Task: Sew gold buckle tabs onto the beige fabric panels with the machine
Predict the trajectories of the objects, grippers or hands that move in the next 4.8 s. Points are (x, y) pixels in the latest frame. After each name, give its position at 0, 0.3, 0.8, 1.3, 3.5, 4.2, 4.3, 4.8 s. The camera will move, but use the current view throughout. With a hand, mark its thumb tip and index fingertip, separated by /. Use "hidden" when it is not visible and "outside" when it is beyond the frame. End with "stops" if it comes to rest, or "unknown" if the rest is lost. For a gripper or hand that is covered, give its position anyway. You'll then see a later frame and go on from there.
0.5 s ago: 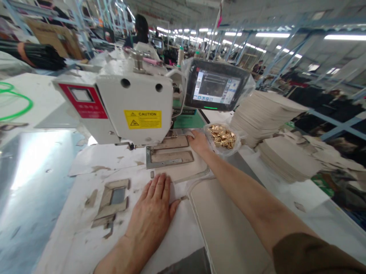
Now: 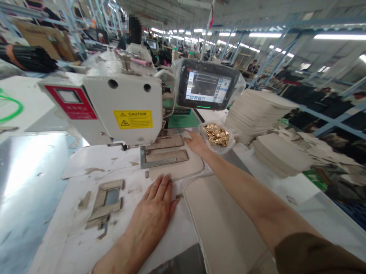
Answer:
beige fabric tab: hidden hidden hidden hidden (161, 153) (160, 152) (158, 152) (174, 152)
left hand: (176, 199)/(171, 182) (173, 198)/(166, 179) (174, 199)/(169, 179) (174, 197)/(170, 179) (125, 179)/(130, 176) (167, 162)/(170, 147) (169, 160)/(173, 144) (175, 168)/(169, 152)
right hand: (186, 139)/(186, 137) (184, 138)/(185, 135) (201, 182)/(193, 168) (199, 182)/(191, 170) (175, 154)/(176, 155) (175, 165)/(167, 158) (176, 162)/(170, 158) (180, 148)/(184, 152)

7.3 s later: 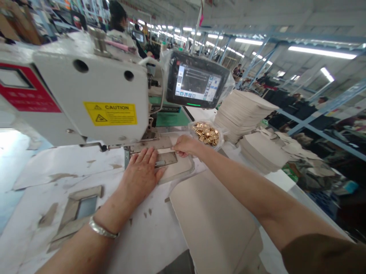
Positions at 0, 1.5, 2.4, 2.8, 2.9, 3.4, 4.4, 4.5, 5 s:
beige fabric panel: (165, 154) (165, 154) (114, 159) (134, 153) (143, 151) (161, 149) (173, 145) (174, 144) (202, 138)
stack of beige fabric panels: (215, 225) (215, 225) (215, 225) (215, 225) (215, 225) (215, 225) (215, 225) (215, 225) (234, 223)
gold buckle: (175, 149) (171, 149) (135, 151) (153, 147) (160, 147) (175, 146) (190, 135) (192, 134) (218, 130)
beige fabric tab: (164, 151) (153, 152) (114, 154) (135, 151) (142, 150) (156, 149) (172, 140) (174, 139) (195, 138)
left hand: (162, 167)/(156, 152) (145, 170)/(140, 161) (107, 174)/(96, 171) (125, 174)/(120, 162) (130, 176)/(127, 162) (155, 179)/(153, 167) (187, 196)/(194, 193) (186, 196)/(194, 193) (185, 195)/(191, 193)
right hand: (171, 151)/(174, 150) (171, 151)/(174, 153) (132, 155)/(139, 156) (155, 150)/(156, 152) (159, 149)/(161, 151) (173, 147)/(175, 148) unknown

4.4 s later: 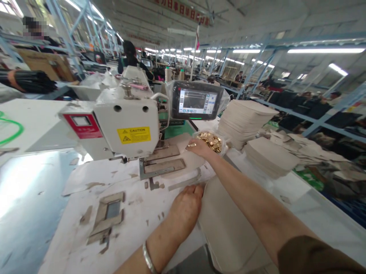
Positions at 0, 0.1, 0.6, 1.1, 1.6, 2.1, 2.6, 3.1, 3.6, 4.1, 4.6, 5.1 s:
beige fabric panel: (179, 154) (180, 154) (203, 148) (295, 164) (301, 207) hidden hidden hidden hidden hidden hidden hidden
stack of beige fabric panels: (234, 227) (234, 227) (236, 222) (233, 223) (219, 237) (186, 253) (187, 239) stops
beige fabric panel: hidden hidden hidden hidden (220, 235) (183, 248) (192, 180) (189, 180) (171, 163) stops
gold buckle: (194, 145) (195, 144) (216, 140) (325, 161) (317, 209) hidden hidden hidden hidden hidden hidden hidden
beige fabric tab: (179, 150) (180, 149) (199, 147) (301, 164) hidden hidden hidden hidden hidden hidden hidden hidden
left hand: (195, 200)/(201, 198) (193, 200)/(201, 198) (193, 199)/(198, 198) (194, 197)/(198, 198) (181, 203)/(185, 202) (157, 201)/(154, 204) (167, 205)/(172, 195) (174, 211)/(172, 192) (170, 205)/(165, 186) (173, 205)/(164, 187) (172, 203)/(165, 191) (170, 200)/(166, 186)

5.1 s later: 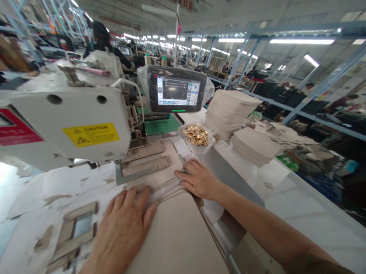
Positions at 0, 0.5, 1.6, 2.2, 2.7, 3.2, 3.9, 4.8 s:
gold buckle: hidden hidden hidden (173, 146) (158, 168) (159, 171) (163, 156) (166, 154)
beige fabric tab: hidden hidden hidden hidden (144, 176) (154, 168) (156, 160) (156, 158)
left hand: (153, 204)/(149, 189) (156, 207)/(150, 192) (108, 223)/(109, 216) unknown
right hand: (180, 185)/(176, 175) (172, 195)/(166, 180) unknown

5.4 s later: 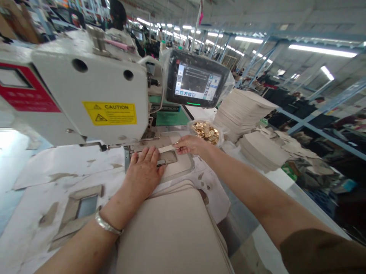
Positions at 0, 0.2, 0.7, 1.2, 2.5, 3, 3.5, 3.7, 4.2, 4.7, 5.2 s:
beige fabric panel: (166, 151) (166, 151) (166, 151) (166, 151) (166, 151) (166, 151) (166, 151) (166, 151) (153, 154) (127, 159) (134, 154)
gold buckle: (176, 145) (175, 146) (176, 147) (177, 147) (174, 149) (175, 150) (175, 149) (176, 147) (164, 150) (145, 154) (148, 148)
beige fabric tab: (165, 149) (165, 149) (165, 149) (166, 149) (164, 150) (154, 152) (158, 151) (159, 150) (145, 153) (121, 157) (127, 152)
right hand: (172, 148)/(177, 145) (173, 148)/(176, 146) (175, 147)/(176, 146) (175, 147)/(174, 145) (173, 150)/(173, 148) (172, 150)/(171, 148) (174, 150)/(175, 150) (175, 150)/(177, 149) (163, 152)/(166, 153) (143, 156)/(144, 157) (148, 151)/(149, 152)

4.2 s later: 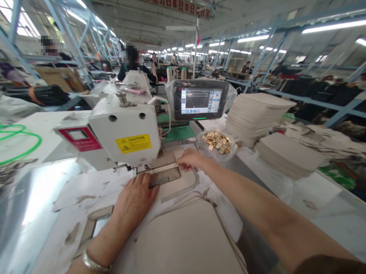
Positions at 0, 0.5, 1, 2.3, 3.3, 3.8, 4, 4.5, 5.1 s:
beige fabric panel: (168, 169) (148, 175) (154, 170) (178, 164) (313, 239) hidden hidden hidden hidden
beige fabric panel: hidden hidden hidden hidden (223, 253) (216, 230) (204, 201) (178, 167) (179, 166)
gold buckle: (178, 164) (162, 169) (165, 163) (188, 159) (319, 198) hidden hidden hidden hidden
beige fabric tab: (162, 168) (143, 174) (148, 169) (170, 164) (306, 226) hidden hidden hidden hidden
left hand: (156, 185)/(151, 180) (134, 193)/(127, 191) (140, 187)/(136, 180) (189, 218)/(187, 208) (189, 216)/(195, 225) (183, 202)/(186, 187) (190, 211)/(189, 196) (184, 217)/(174, 196) (186, 217)/(175, 198)
right hand: (178, 165)/(180, 166) (160, 171)/(161, 172) (164, 166)/(166, 167) (188, 161)/(190, 160) (311, 187)/(308, 183) (217, 197)/(213, 194) (210, 174)/(207, 172) (187, 155)/(185, 153) (187, 155)/(185, 154)

